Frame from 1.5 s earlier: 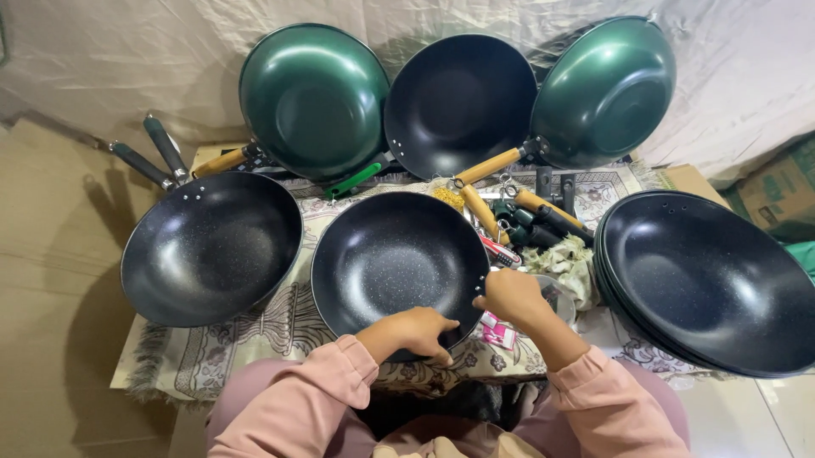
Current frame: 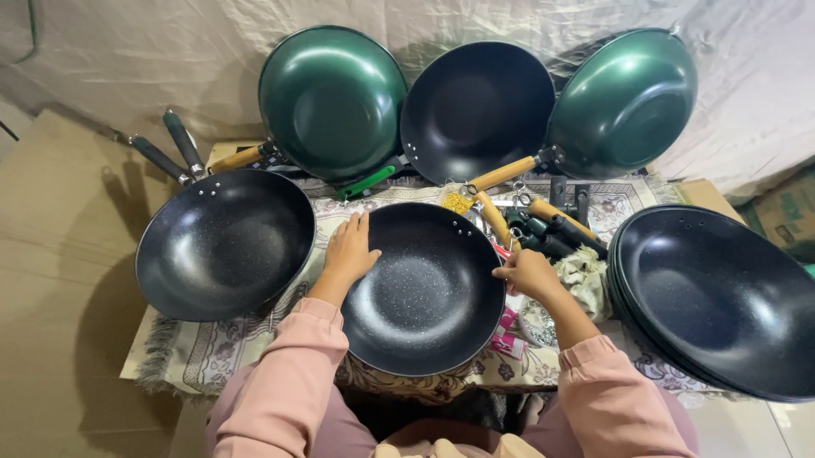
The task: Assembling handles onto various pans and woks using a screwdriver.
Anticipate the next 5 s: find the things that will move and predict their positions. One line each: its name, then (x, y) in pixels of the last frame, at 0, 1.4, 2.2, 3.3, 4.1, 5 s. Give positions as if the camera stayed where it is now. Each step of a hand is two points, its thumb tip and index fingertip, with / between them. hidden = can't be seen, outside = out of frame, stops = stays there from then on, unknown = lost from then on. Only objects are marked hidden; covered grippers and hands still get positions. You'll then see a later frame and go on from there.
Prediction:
red, white and black screwdriver: (502, 253) hidden hidden hidden (525, 236) (420, 245)
left hand: (378, 252)/(364, 213) (353, 250)/(341, 253) (336, 251)/(341, 255) (511, 255)/(508, 253) (513, 248)/(522, 229) (402, 243)/(396, 225)
right hand: (499, 275)/(505, 283) (491, 261)/(492, 237) (489, 247)/(488, 227) (514, 256)/(517, 250) (515, 240)/(536, 230) (425, 263)/(428, 245)

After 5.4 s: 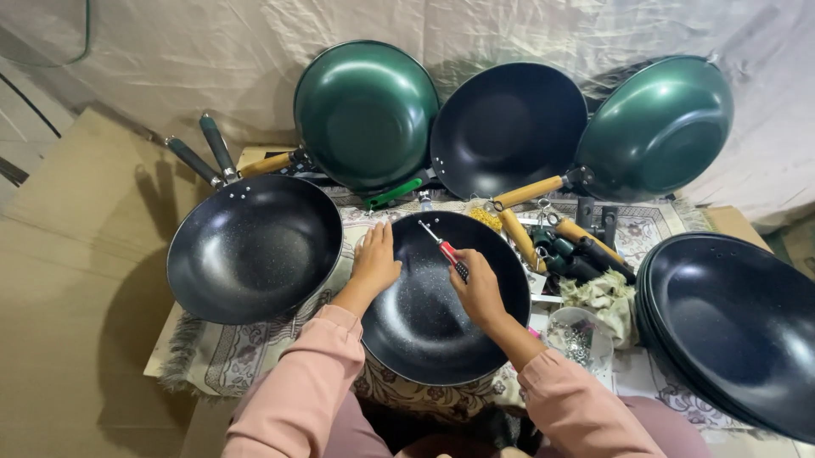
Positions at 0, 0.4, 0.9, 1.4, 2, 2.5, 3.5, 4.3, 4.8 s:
left hand: (399, 262)/(387, 223) (391, 267)/(379, 229) (385, 266)/(377, 233) stops

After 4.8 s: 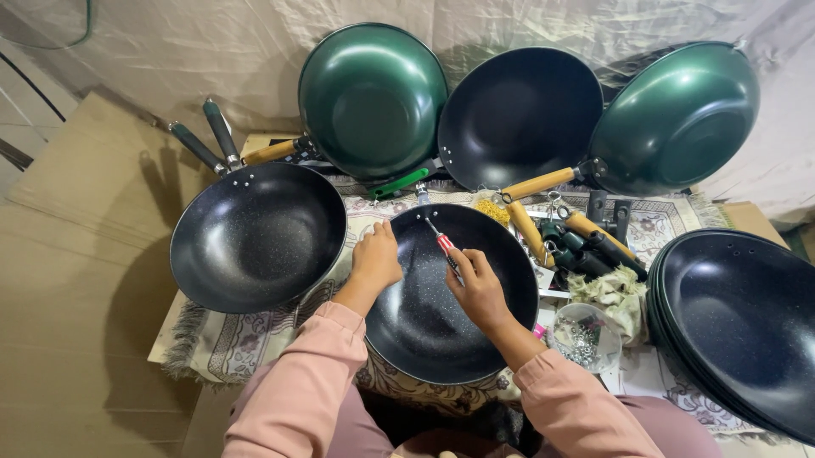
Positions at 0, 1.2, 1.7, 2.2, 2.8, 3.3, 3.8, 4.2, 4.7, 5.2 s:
right hand: (453, 267)/(452, 250) (437, 273)/(440, 257) (441, 268)/(447, 247) (446, 268)/(450, 245) (454, 274)/(455, 249) (453, 258)/(458, 243) (460, 254)/(464, 241) (460, 254)/(463, 239) (451, 264)/(449, 249) (443, 262)/(465, 246)

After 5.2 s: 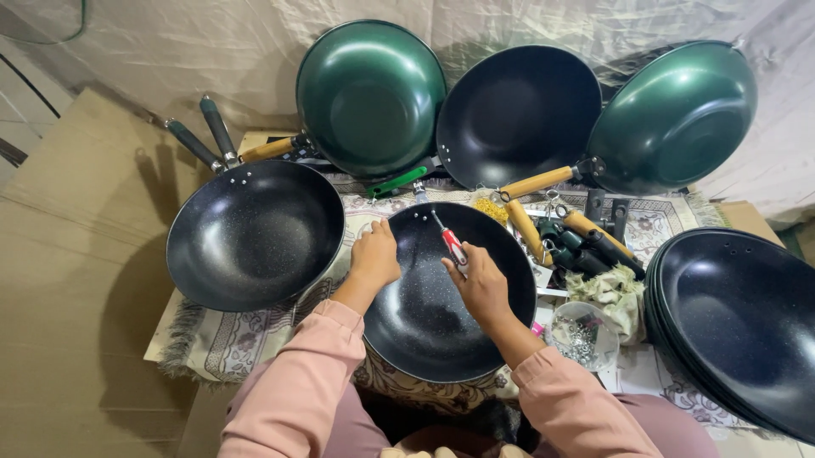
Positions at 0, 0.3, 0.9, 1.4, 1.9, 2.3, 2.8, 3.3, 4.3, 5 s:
right hand: (442, 260)/(464, 244) (447, 257)/(460, 242) (455, 255)/(469, 239) (458, 262)/(463, 237) (450, 257)/(461, 240) (455, 267)/(460, 245) (457, 254)/(465, 239) (451, 259)/(473, 246) (454, 256)/(467, 242) (459, 252)/(467, 239)

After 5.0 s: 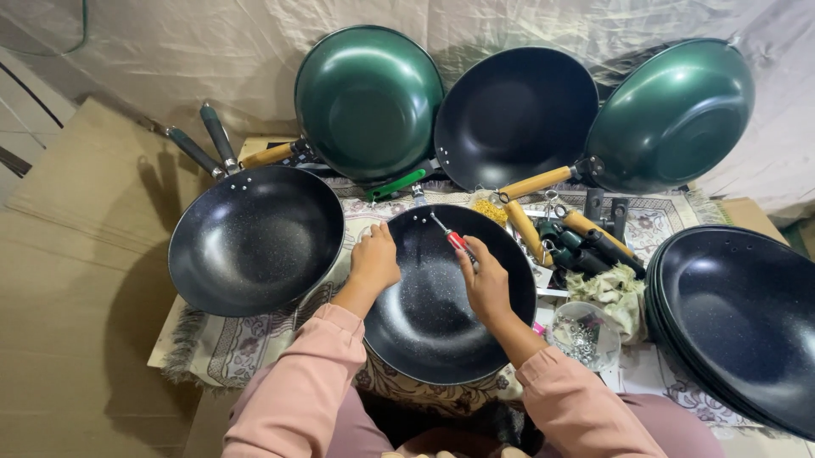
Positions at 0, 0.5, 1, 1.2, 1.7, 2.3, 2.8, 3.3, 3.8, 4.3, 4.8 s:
black speckled wok with metal bracket: (447, 294) (441, 295) (441, 295) (441, 295) (441, 295) (441, 295) (438, 292) (435, 286) (433, 285) stops
red, white and black screwdriver: (456, 240) (473, 243) (515, 249) (545, 251) (549, 257) (538, 256) (544, 259) (543, 258) (543, 258) (543, 258) (541, 251)
left hand: (385, 264)/(378, 225) (415, 262)/(403, 227) (528, 277)/(529, 270) (553, 279)/(547, 264) (541, 289)/(541, 255) (536, 296)/(542, 263) (529, 335)/(540, 292) (494, 368)/(510, 329) (500, 361)/(502, 334) (493, 353)/(497, 337) (477, 361)/(477, 353)
right hand: (459, 252)/(466, 239) (501, 239)/(489, 242) (520, 274)/(529, 262) (542, 273)/(546, 262) (541, 275)/(550, 266) (536, 281)/(546, 268) (544, 291)/(552, 262) (522, 275)/(521, 260) (523, 297)/(525, 279) (527, 300)/(525, 291) (546, 284)/(544, 261)

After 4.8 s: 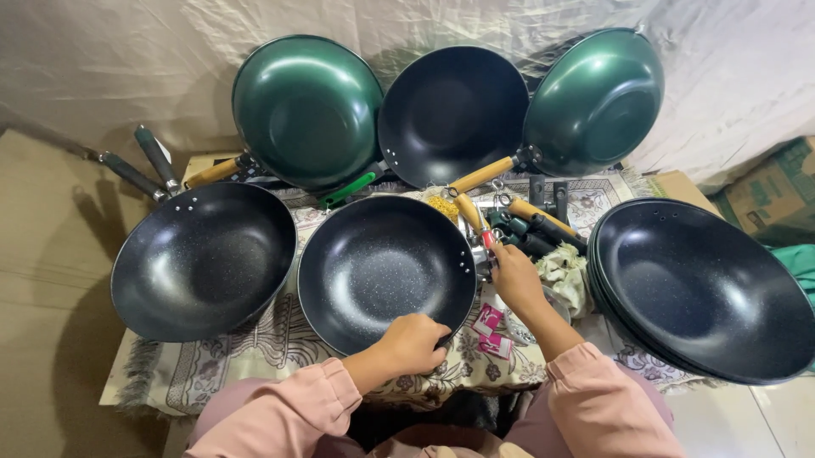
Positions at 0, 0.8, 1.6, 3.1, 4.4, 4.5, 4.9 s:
black pan handle: (539, 244) (539, 244) (532, 248) (467, 250) (455, 252) (461, 254) (475, 264)
left hand: (436, 351)/(436, 344) (458, 327)/(459, 311) (521, 255)/(525, 238) (442, 254)/(435, 240) (440, 246)/(415, 221) (451, 255)/(417, 217) (487, 279)/(473, 248)
right hand: (497, 270)/(493, 248) (502, 272)/(493, 254) (543, 260)/(539, 241) (488, 264)/(489, 244) (466, 274)/(474, 250) (468, 278)/(472, 251) (467, 276)/(468, 255)

